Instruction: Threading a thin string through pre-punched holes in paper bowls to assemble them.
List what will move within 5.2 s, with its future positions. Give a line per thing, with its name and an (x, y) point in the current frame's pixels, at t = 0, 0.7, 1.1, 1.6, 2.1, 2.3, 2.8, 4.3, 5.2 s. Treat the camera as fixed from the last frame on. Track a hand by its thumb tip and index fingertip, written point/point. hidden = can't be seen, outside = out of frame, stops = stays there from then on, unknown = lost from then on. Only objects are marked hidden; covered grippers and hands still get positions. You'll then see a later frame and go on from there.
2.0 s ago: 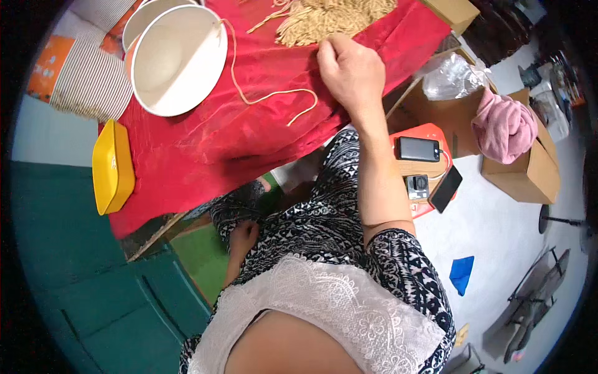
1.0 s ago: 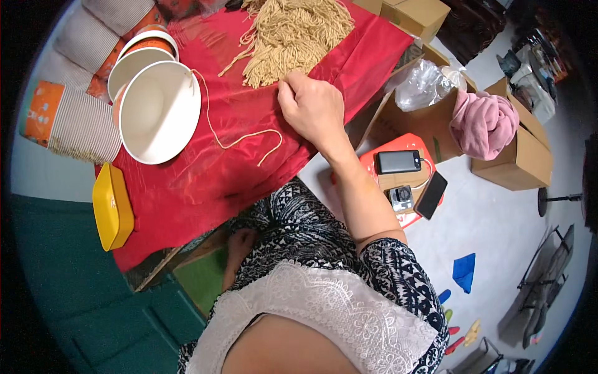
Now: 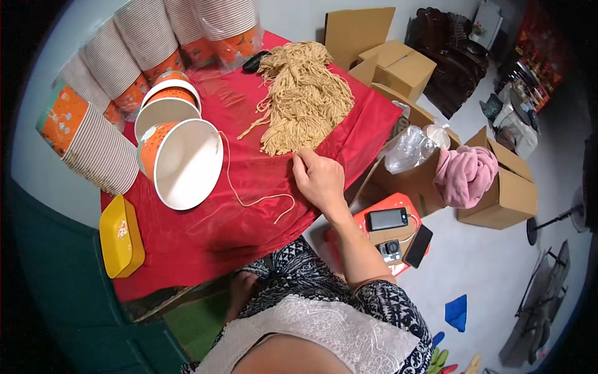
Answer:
orange paper bowl: (182, 163) (182, 163) (182, 163) (182, 163) (180, 162) (169, 188) (151, 174) (135, 195) (135, 195)
thin tan string: (246, 205) (246, 205) (246, 205) (246, 205) (250, 196) (249, 199) (238, 170) (206, 191) (166, 177)
left hand: (254, 278)/(253, 278) (251, 281)/(251, 279) (253, 277)/(253, 278) (245, 301)/(242, 301) (171, 256)/(168, 238) (158, 222)/(162, 199) (159, 215)/(156, 217) (199, 223)/(201, 224) (149, 199)/(149, 204)
right hand: (296, 157)/(302, 162) (297, 158)/(303, 163) (301, 157)/(304, 162) (290, 154)/(287, 149) (215, 134)/(224, 133) (203, 136)/(212, 134) (217, 152)/(231, 158) (218, 161)/(197, 172) (193, 176)/(193, 175)

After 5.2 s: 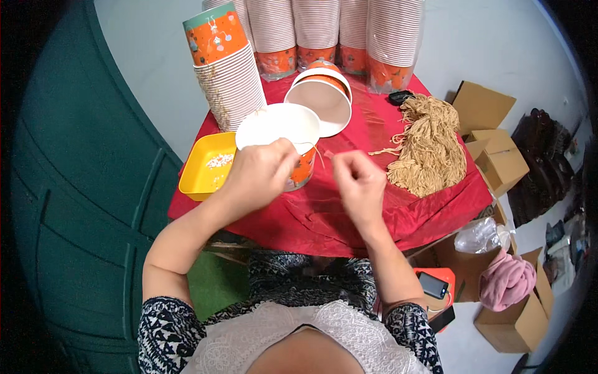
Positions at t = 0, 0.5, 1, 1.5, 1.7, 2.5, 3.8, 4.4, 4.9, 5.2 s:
thin tan string: (315, 149) (320, 147) (318, 146) (317, 145) (317, 146) (318, 142) (301, 124) (316, 145) stops
left hand: (292, 155)/(285, 159) (294, 149)/(295, 150) (294, 153)/(300, 151) (297, 154)/(305, 151) (298, 157)/(307, 155) (298, 142)/(292, 147) (305, 149)/(307, 150) (307, 149)/(308, 147) stops
right hand: (336, 162)/(336, 161) (318, 168)/(320, 168) (315, 165)/(320, 167) (311, 163)/(316, 163) (307, 162)/(312, 160) (316, 163)/(320, 161) (306, 119)/(301, 112) (320, 155)/(321, 145) (315, 153)/(317, 144) (317, 149)/(319, 148)

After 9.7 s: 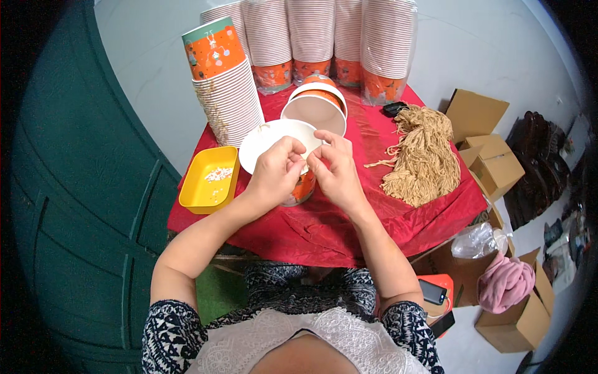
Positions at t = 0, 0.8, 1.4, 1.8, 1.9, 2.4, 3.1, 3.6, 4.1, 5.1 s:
thin tan string: (306, 158) (305, 159) (304, 167) (305, 169) (304, 169) (303, 170) (303, 168) (303, 170) (306, 171) (312, 171)
left hand: (298, 161)/(298, 151) (299, 152)/(302, 141) (292, 169)/(294, 161) (293, 179)/(292, 173) (294, 177)/(293, 172) (298, 167)/(298, 165) (290, 174)/(294, 166) (294, 178)/(298, 168) (292, 175)/(291, 172) (272, 171)/(272, 170)
right hand: (311, 161)/(312, 161) (312, 172)/(317, 169) (311, 170)/(313, 168) (310, 168)/(314, 166) (310, 168)/(313, 166) (307, 175)/(309, 169) (307, 172)/(303, 174) (305, 173)/(302, 176) (314, 174)/(313, 172) (311, 167)/(316, 166)

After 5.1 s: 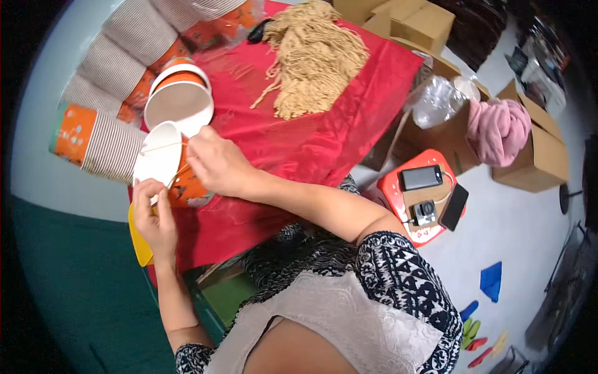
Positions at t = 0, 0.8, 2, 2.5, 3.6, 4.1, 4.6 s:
orange paper bowl: (172, 166) (176, 168) (176, 168) (176, 168) (166, 166) (164, 177) (164, 174)
thin tan string: (176, 171) (194, 156) (194, 156) (194, 156) (189, 158) (169, 171) (165, 179)
left hand: (162, 191)/(161, 191) (159, 243)/(149, 232) (193, 233)/(190, 227) (199, 229)/(196, 225) (157, 210)/(143, 202) (185, 195)/(179, 196) (191, 194)/(181, 192)
right hand: (191, 158)/(195, 153) (177, 115)/(181, 111) (211, 110)/(208, 111) (214, 120)/(201, 106) (203, 171)/(205, 152) (204, 190)/(187, 164) (200, 183)/(190, 178)

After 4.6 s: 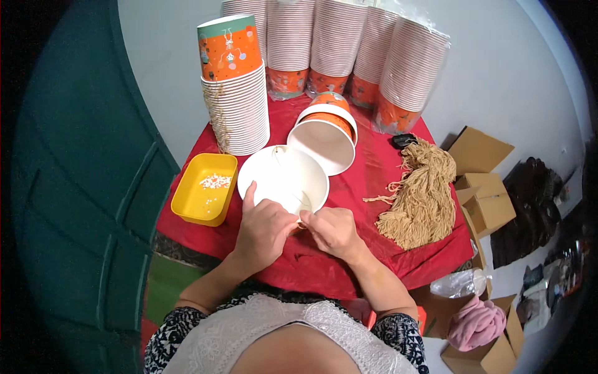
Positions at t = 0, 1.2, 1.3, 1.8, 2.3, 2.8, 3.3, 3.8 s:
orange paper bowl: (283, 186) (292, 165) (292, 163) (222, 131) (160, 31) (210, 13) (225, 24) (229, 31)
thin tan string: (303, 208) (318, 164) (319, 161) (271, 201) hidden hidden hidden hidden
left hand: (293, 223)/(292, 219) (239, 204)/(233, 191) (240, 200)/(243, 191) (167, 165)/(167, 167) (123, 28)/(125, 27) outside (204, 3)/(205, 4) (213, 6)/(213, 7)
right hand: (305, 223)/(305, 215) (319, 211)/(323, 208) (321, 211)/(323, 209) (319, 213)/(317, 190) (318, 206)/(315, 193) (323, 202)/(317, 197) stops

